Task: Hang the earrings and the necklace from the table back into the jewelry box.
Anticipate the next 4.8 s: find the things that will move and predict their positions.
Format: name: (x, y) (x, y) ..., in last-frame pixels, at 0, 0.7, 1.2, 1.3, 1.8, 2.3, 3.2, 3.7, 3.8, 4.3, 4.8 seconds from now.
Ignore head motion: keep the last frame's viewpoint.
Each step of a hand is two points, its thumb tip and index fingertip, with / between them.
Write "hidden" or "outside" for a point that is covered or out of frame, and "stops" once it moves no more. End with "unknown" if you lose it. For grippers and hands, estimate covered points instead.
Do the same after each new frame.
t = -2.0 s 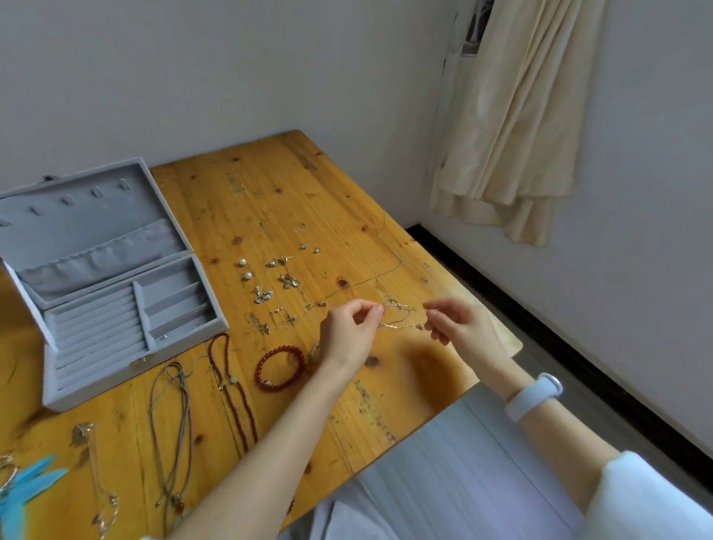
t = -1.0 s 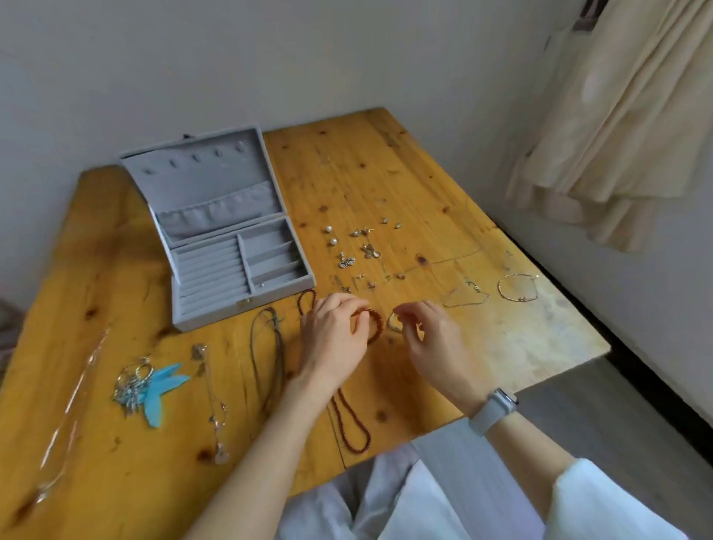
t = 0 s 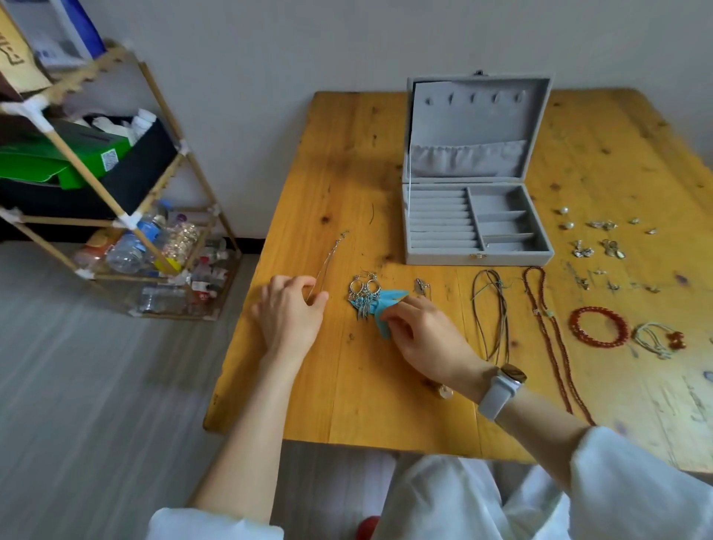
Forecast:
blue feather earring: (379, 298) (378, 309) (408, 290) (409, 282) (469, 176) (464, 155) (459, 139) (464, 120) (468, 118) (466, 109) (461, 140)
blue feather earring: (361, 299) (361, 299) (364, 298) (365, 303) (397, 189) (401, 171) (407, 164) (407, 189) (407, 193) (407, 218) (413, 212)
left hand: (322, 288)/(311, 277) (321, 288)/(311, 276) (374, 263)/(380, 247) (382, 262)/(387, 255) (395, 152)/(408, 150) (414, 112)/(397, 97) (415, 107)/(406, 114) (437, 151)/(436, 131) (430, 175)/(433, 152) (425, 148)/(439, 142) (423, 152)/(435, 145)
right hand: (391, 318)/(382, 312) (368, 276)/(365, 275) (384, 254)/(383, 256) (394, 247)/(392, 250) (461, 142)/(458, 141) (479, 102)/(474, 107) (478, 94)/(472, 79) (490, 69)/(483, 71) (493, 66)/(485, 68) (494, 61)/(488, 56) (476, 95)/(466, 97)

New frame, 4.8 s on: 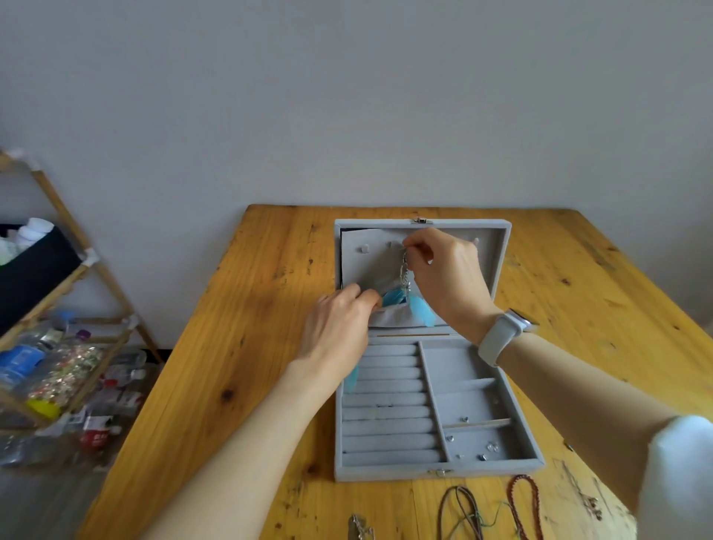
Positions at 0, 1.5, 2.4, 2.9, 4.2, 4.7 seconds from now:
blue feather earring: (407, 289) (392, 279) stops
blue feather earring: (352, 377) (355, 333) (392, 349) (407, 341) (417, 275) (434, 272)
left hand: (360, 305)/(375, 293) (354, 285)/(364, 280) (369, 324)/(378, 307) (377, 296)/(382, 300) (381, 317)/(381, 312) (386, 324)/(393, 309)
right hand: (419, 242)/(407, 242) (389, 306)/(381, 303) (391, 323)/(393, 329) (406, 315)/(398, 311) (445, 227)/(444, 238) (450, 225)/(446, 228)

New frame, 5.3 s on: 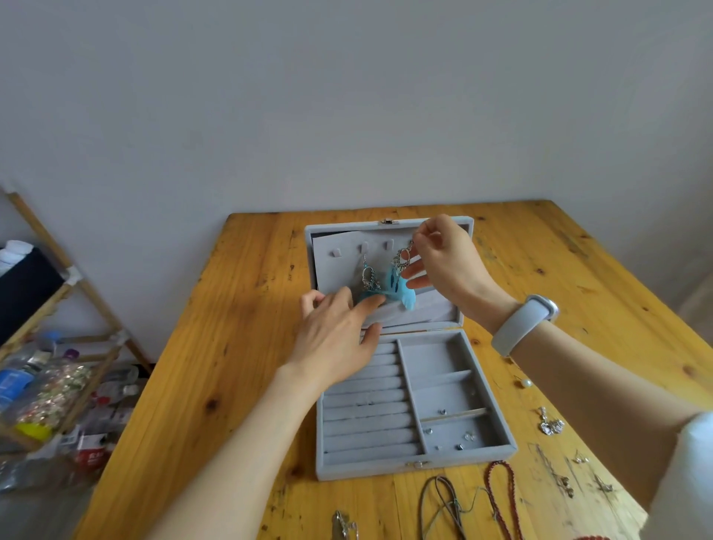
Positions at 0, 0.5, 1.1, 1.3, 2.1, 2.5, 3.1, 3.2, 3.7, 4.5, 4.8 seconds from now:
blue feather earring: (401, 276) (390, 276) (391, 286) (382, 283) (371, 282) stops
thin chain necklace with small pendant: (346, 526) (346, 526) (346, 526) (346, 526) (346, 526) (346, 526) (346, 526) (346, 526) (368, 530) (459, 294) (424, 257)
left hand: (380, 312)/(385, 283) (361, 339)/(363, 314) (360, 344)/(364, 310) (359, 344)/(364, 308) (361, 349)/(366, 311) (344, 366)/(359, 317) outside outside outside (477, 352)/(500, 358) (406, 284)/(414, 290)
right hand: (421, 232)/(414, 238) (402, 246)/(396, 249) (390, 249)/(381, 253) (388, 241)/(377, 246) (377, 259)/(366, 242) (391, 293)/(380, 267) outside/(376, 511) (361, 524)/(355, 490) (358, 519)/(352, 513) (495, 206)/(491, 215) (470, 164)/(461, 163)

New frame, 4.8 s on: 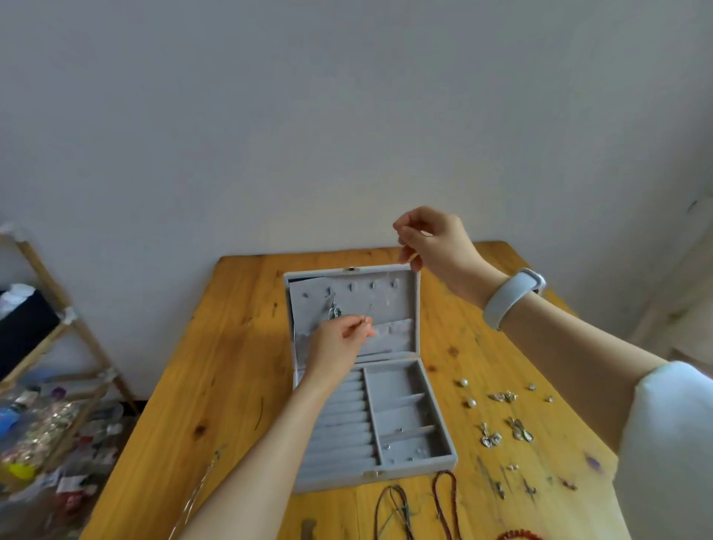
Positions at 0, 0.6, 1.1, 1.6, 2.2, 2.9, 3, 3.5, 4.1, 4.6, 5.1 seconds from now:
thin chain necklace with small pendant: (387, 295) (376, 299) (368, 271) (369, 301) (356, 295) (355, 293) (355, 292) (353, 300) stops
dark cord necklace with jade disc: (393, 512) (393, 512) (393, 512) (393, 512) (393, 512) (393, 512) (393, 512) (393, 512) outside (401, 362) (379, 262)
left hand: (366, 320)/(372, 325) (352, 351)/(352, 341) (359, 298)/(362, 294) (355, 320)/(354, 313) (342, 284)/(343, 292) (343, 287)/(338, 300) (347, 301)/(341, 308) (336, 402)/(340, 393) outside/(346, 531) (348, 431)/(353, 409) (364, 336)/(366, 307)
right hand: (405, 229)/(396, 230) (379, 252)/(371, 247) (375, 222)/(370, 218) (370, 265)/(365, 258) (377, 281)/(369, 279) (369, 282)/(371, 291) (369, 292)/(371, 301) (399, 412)/(387, 406) (408, 496)/(405, 481) (421, 334)/(402, 325) (409, 210)/(398, 207)

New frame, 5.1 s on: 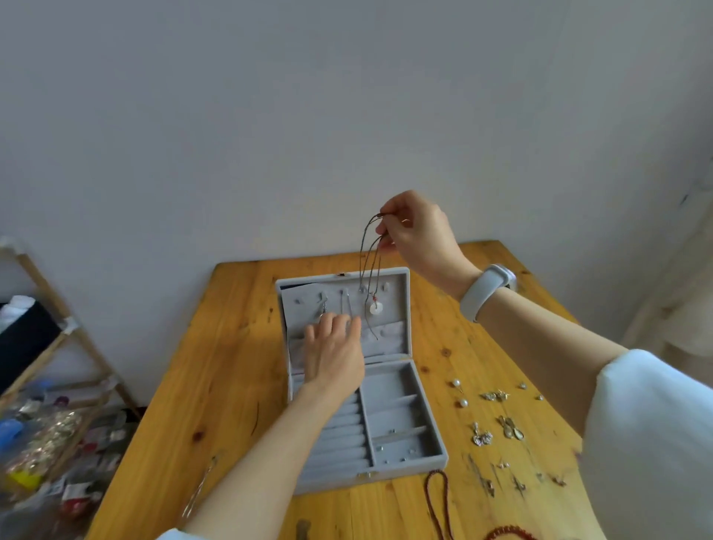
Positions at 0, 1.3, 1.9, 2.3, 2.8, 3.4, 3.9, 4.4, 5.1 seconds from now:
dark cord necklace with jade disc: (372, 265) (369, 263) (363, 296) (369, 301) (371, 305) (362, 300) (365, 308) (364, 310) (363, 302)
left hand: (356, 340)/(358, 311) (352, 365)/(354, 356) (352, 352)/(354, 347) (359, 306)/(351, 292) (355, 292)/(353, 293) (355, 309)/(353, 304) (352, 329)/(352, 323) (347, 336)/(354, 332) (354, 415)/(357, 389)
right hand: (394, 217)/(383, 215) (387, 211)/(379, 207) (384, 254)/(377, 253) (378, 286)/(369, 285) (383, 286)/(381, 285) (379, 314)/(373, 301) (389, 341)/(379, 322) (376, 337)/(381, 345) (410, 410)/(394, 392)

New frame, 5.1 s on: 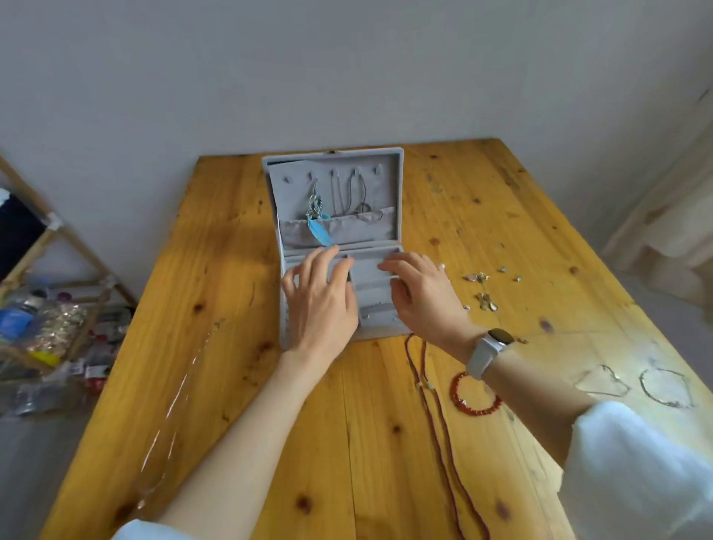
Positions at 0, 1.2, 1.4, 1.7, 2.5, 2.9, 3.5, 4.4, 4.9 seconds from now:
long dark red beaded necklace: (441, 434) (396, 154) (392, 111) (383, 121) (387, 144) (380, 181) (386, 169) (383, 183) (378, 186)
left hand: (344, 284)/(347, 263) (355, 220)/(363, 204) (363, 229)/(380, 205) (359, 236)/(365, 219) (368, 217)/(363, 215) (369, 221)/(360, 221) (387, 205)/(368, 190) (374, 209)/(368, 204) (365, 220)/(370, 215)
right hand: (396, 281)/(382, 267) (427, 72)/(418, 73) (423, 38)/(414, 39) (417, 53)/(406, 54) (406, 86)/(397, 87) (400, 144)/(396, 147) (406, 138)/(402, 138) (394, 165)/(390, 163) (386, 161)/(386, 166)

